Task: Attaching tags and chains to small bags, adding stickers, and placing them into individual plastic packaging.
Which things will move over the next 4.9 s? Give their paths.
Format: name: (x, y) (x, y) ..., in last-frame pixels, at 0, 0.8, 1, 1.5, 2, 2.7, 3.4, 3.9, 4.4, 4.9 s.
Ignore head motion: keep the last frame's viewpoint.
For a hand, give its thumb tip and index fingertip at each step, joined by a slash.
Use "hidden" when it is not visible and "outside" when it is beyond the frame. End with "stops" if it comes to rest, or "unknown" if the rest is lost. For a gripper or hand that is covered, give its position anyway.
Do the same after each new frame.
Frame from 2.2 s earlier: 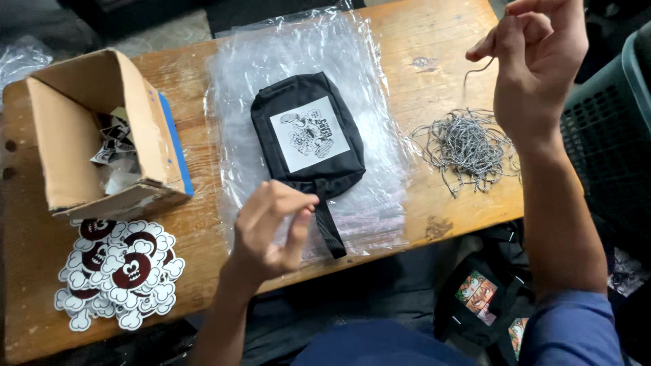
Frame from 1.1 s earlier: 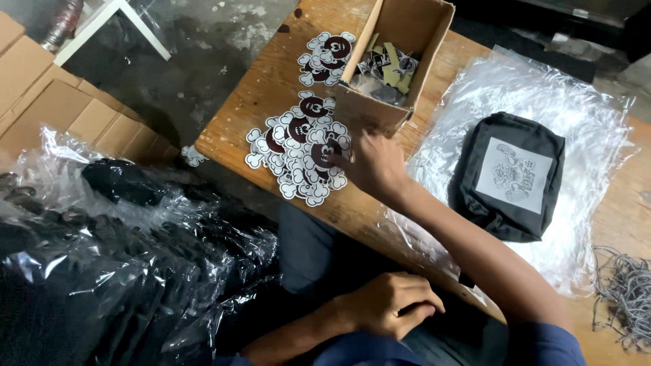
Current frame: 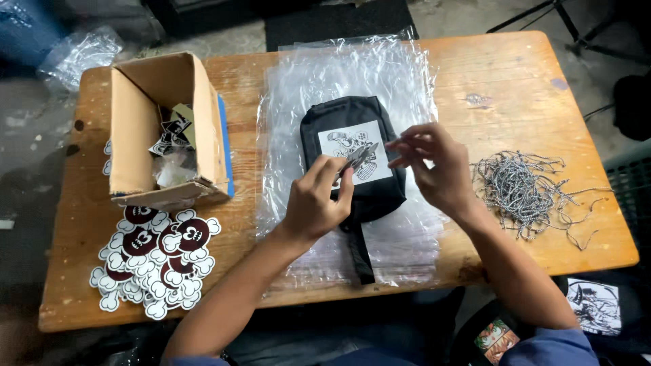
black-and-white string: hidden (378, 166) (380, 167) (384, 171) (399, 173) hidden hidden hidden (361, 193) (359, 176)
skull-and-crossbones tag: (357, 159) (362, 173) (364, 172) (360, 176) (360, 180) (374, 209) (389, 238) (389, 238) (368, 219) (368, 214)
left hand: (347, 166)/(347, 164) (357, 179)/(356, 178) (359, 182)/(358, 180) (350, 179)/(358, 177) (347, 183)/(358, 181) (354, 203)/(360, 196) (352, 204)/(350, 213) (340, 198)/(337, 204) (347, 175)/(342, 178) (349, 176)/(347, 174)
right hand: (399, 147)/(404, 128) (384, 172)/(381, 172) (381, 170)/(380, 163) (389, 164)/(381, 166) (407, 147)/(403, 145) (394, 199)/(395, 203) (361, 224)/(370, 225) (365, 217)/(360, 192) (370, 179)/(362, 186) (368, 171)/(364, 170)

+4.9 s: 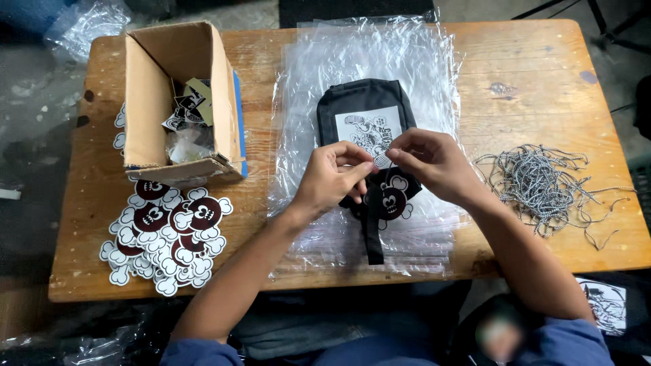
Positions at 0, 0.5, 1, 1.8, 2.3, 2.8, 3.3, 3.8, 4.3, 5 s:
left hand: (371, 162)/(368, 160) (372, 157)/(375, 153) (372, 159)/(364, 153) (372, 170)/(375, 161) (370, 168)/(375, 168) (368, 165)/(371, 172) (378, 165)/(380, 168) (379, 166)/(384, 165) (376, 162)/(379, 164) (374, 167)/(375, 172)
right hand: (390, 158)/(386, 157) (381, 158)/(379, 149) (373, 164)/(370, 154) (381, 171)/(385, 171) (380, 169)/(382, 168) (387, 172)/(390, 170) (384, 176)/(381, 180) (388, 163)/(387, 175) (383, 166)/(384, 164) (381, 170)/(381, 168)

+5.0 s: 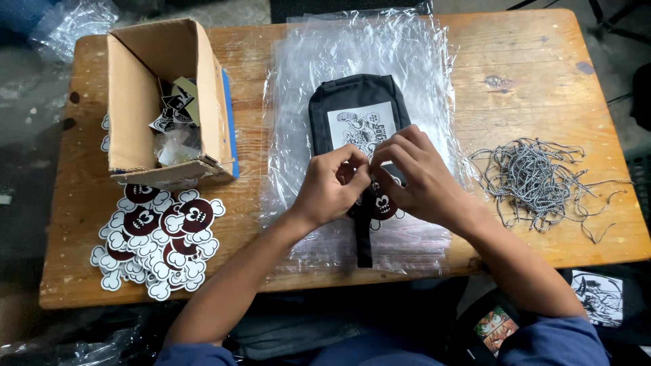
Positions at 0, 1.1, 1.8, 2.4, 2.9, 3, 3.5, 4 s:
black pouch with white cartoon patch: (360, 135) (360, 135) (360, 135) (362, 139) (366, 142) (372, 135) (425, 163) (482, 213)
black-and-white string: (369, 171) (374, 167) (378, 173) (367, 182) (371, 184) (380, 182) (435, 209) (502, 250)
skull-and-crossbones tag: (381, 204) (383, 201) (386, 197) (368, 152) (374, 152) (383, 145) (425, 173) (483, 217)
left hand: (369, 166)/(369, 170) (369, 161)/(371, 164) (362, 161)/(362, 165) (340, 147)/(321, 142) (357, 145)/(314, 126) (365, 143)/(327, 136) (388, 174)/(370, 174) (346, 213)/(343, 201)
right hand: (375, 168)/(375, 166) (385, 158)/(385, 154) (385, 187)/(392, 175) (394, 146)/(414, 100) (392, 148)/(421, 118) (412, 131)/(434, 99) (448, 200)/(458, 183) (514, 246)/(525, 225)

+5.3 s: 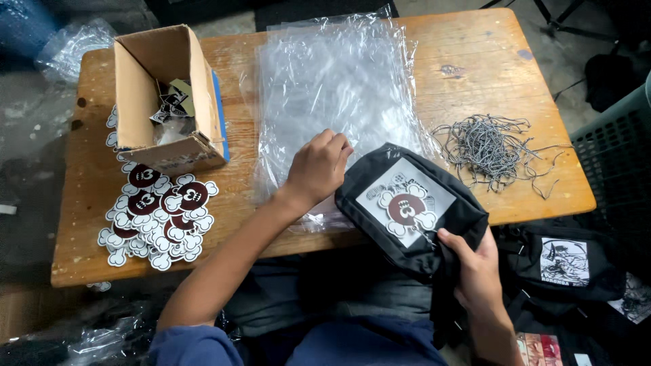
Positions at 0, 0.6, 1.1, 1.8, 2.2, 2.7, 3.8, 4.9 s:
black pouch with white cartoon patch: (409, 205) (388, 172) (352, 119) (358, 103) (352, 109) stops
black-and-white string: (429, 237) (396, 205) hidden hidden hidden hidden hidden hidden
skull-and-crossbones tag: (406, 208) (379, 174) (347, 125) (352, 103) (347, 114) stops
left hand: (350, 150)/(343, 153) (340, 132)/(333, 140) (360, 146)/(354, 151) (312, 213)/(323, 180) (324, 225)/(310, 196) (331, 181)/(330, 159) (211, 172)/(172, 141) (340, 189)/(338, 185)
right hand: (443, 232)/(454, 209) (410, 195)/(417, 184) (373, 152)/(375, 145) (365, 146)/(375, 144) (388, 239)/(393, 223) (327, 151)/(342, 104) (138, 95)/(153, 98) (406, 255)/(391, 214)

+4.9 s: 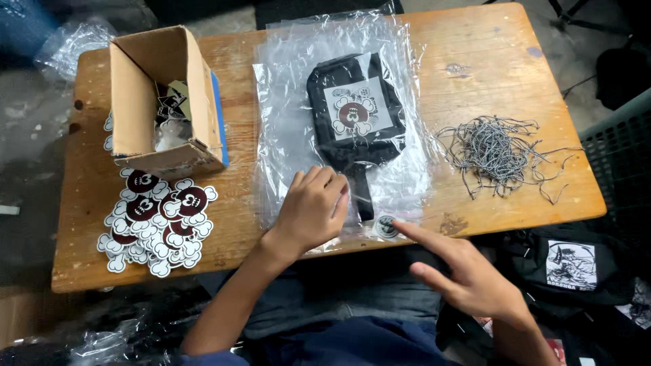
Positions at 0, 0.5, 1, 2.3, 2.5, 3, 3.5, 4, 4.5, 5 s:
black pouch with white cartoon patch: (357, 110) (357, 110) (357, 110) (357, 110) (357, 117) (360, 117) (357, 118) (358, 107) (322, 131) outside
clear plastic bag: (343, 130) (341, 128) (342, 131) (341, 132) (340, 119) (340, 111) (338, 112) (336, 102) (304, 134) outside
small round sticker: (387, 227) (363, 107) (360, 103) (360, 103) (361, 109) (363, 110) (360, 111) hidden hidden hidden
left hand: (344, 194)/(342, 190) (364, 179)/(360, 178) (330, 223)/(330, 196) (285, 223)/(276, 227) (277, 198)/(275, 201) (270, 166)/(261, 159) (318, 190)/(335, 165) (328, 150)/(335, 132) (212, 209)/(182, 174) outside
right hand: (412, 265)/(397, 222) (348, 153)/(357, 106) (354, 210)/(380, 161) (429, 203)/(427, 199) (431, 166)/(422, 163) (403, 137)/(404, 140) (403, 133)/(411, 126) (355, 145)/(348, 130) (394, 108)/(387, 127) outside

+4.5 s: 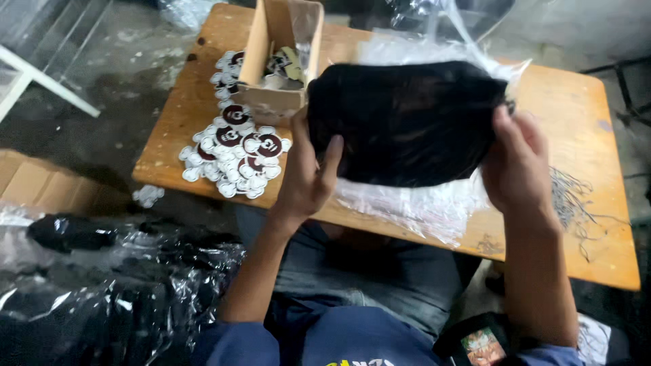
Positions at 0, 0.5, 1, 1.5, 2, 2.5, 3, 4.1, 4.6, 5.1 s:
black pouch with white cartoon patch: (407, 123) (22, 324) outside hidden hidden hidden hidden hidden hidden hidden
clear plastic bag: (409, 112) (45, 273) outside hidden hidden hidden hidden hidden hidden hidden
black pouch with colorful anime patch: (482, 347) (482, 347) (482, 347) (482, 347) (482, 347) outside outside (420, 131) (424, 125) (424, 125)
left hand: (334, 135)/(316, 104) outside outside (264, 297)/(267, 284) (491, 335)/(496, 331) (490, 362)/(480, 340) outside/(556, 352) (395, 117)/(381, 106) (389, 106)/(383, 95) (420, 120)/(423, 116)
right hand: (503, 107)/(490, 122) (121, 227)/(102, 222) outside (297, 267)/(299, 266) (514, 342)/(517, 339) outside outside (451, 118)/(462, 117) (481, 105)/(483, 112) (516, 162)/(519, 158)

